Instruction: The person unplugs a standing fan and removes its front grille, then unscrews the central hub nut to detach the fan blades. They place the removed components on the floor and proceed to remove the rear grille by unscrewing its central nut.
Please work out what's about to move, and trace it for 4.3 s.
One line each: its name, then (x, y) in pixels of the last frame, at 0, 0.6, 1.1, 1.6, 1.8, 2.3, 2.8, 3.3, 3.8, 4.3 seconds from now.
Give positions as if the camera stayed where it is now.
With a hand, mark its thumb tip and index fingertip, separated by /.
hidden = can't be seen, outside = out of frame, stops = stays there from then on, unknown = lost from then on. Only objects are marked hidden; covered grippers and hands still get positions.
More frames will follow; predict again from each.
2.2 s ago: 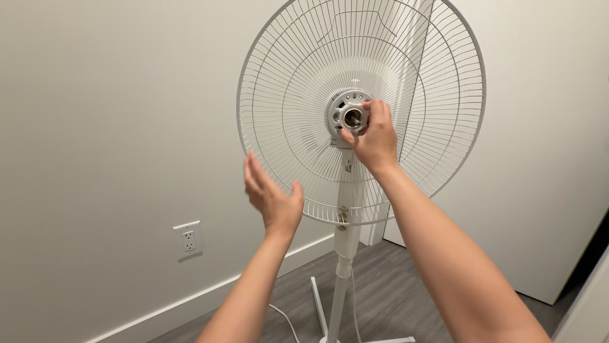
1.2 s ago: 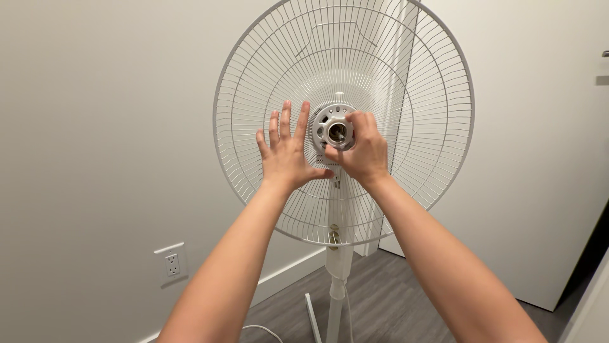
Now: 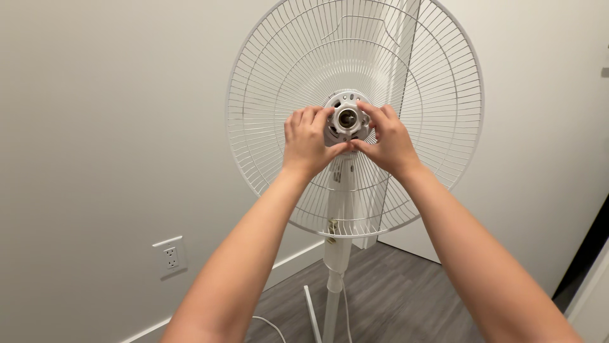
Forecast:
left hand: (347, 150)/(329, 109) (351, 139)/(336, 108) (349, 142)/(339, 107) (348, 146)/(344, 104) (345, 148)/(348, 107) (346, 151)/(341, 113) (364, 140)/(334, 114) (369, 136)/(325, 123) (350, 146)/(326, 133) (349, 156)/(325, 117)
right hand: (352, 148)/(358, 104) (452, 93)/(480, 90) (466, 98)/(466, 116) (465, 96)/(464, 114) (464, 94)/(463, 112) stops

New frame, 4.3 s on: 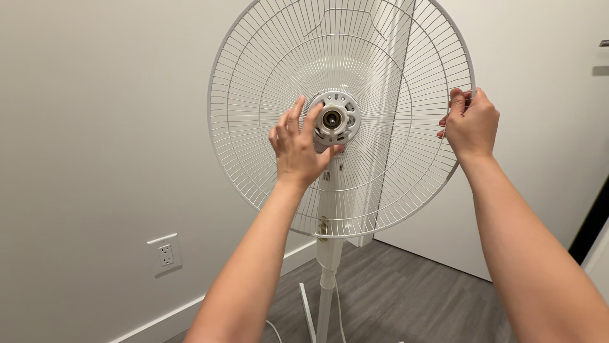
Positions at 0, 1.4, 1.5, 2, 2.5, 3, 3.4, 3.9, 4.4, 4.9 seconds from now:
white plastic ring nut: (331, 119) (334, 120) (334, 121) (338, 124) (335, 127) (344, 121) (354, 126) (350, 131) (347, 148) (353, 135)
left hand: (342, 151)/(316, 111) (335, 151)/(322, 107) (335, 152)/(319, 107) (338, 151)/(335, 103) (333, 158)/(322, 110) (343, 157)/(332, 97) (359, 157)/(351, 105) (373, 138)/(332, 123) (356, 134)/(353, 172) (377, 142)/(338, 121)
right hand: (455, 89)/(453, 103) (456, 92)/(453, 105) (455, 93)/(453, 107) (458, 98)/(453, 107) (457, 102)/(453, 113) (472, 106)/(468, 116) (494, 116)/(489, 126) (489, 119)/(484, 129) (489, 126)/(484, 134) (488, 129)/(483, 137)

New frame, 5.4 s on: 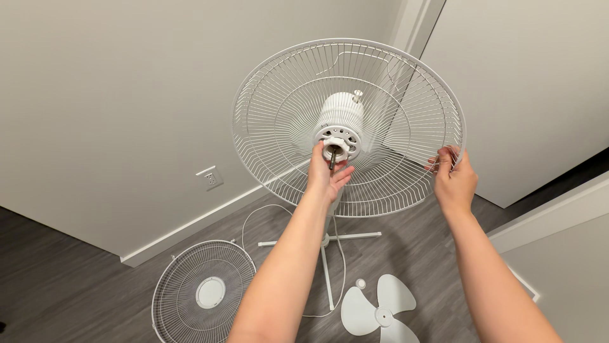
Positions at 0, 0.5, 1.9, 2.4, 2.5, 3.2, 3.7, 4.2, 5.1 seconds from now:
white plastic ring nut: (335, 149) (333, 150) (333, 170) (325, 202) (317, 213) (307, 272) (367, 284) (365, 266) (363, 276)
left hand: (320, 143)/(336, 151) (349, 150)/(321, 146) (323, 158)/(327, 164) (319, 189)/(324, 193) (315, 200)/(321, 204) (280, 271)/(290, 273) (273, 280)/(278, 283) (285, 282)/(290, 287) (285, 264)/(288, 260)
right hand: (443, 149)/(442, 149) (440, 152)/(440, 151) (437, 157)/(446, 153) (322, 220)/(346, 193) (310, 228)/(329, 202) (305, 277)/(314, 260) (362, 285)/(375, 275) (359, 268)/(372, 262) (410, 250)/(413, 246)

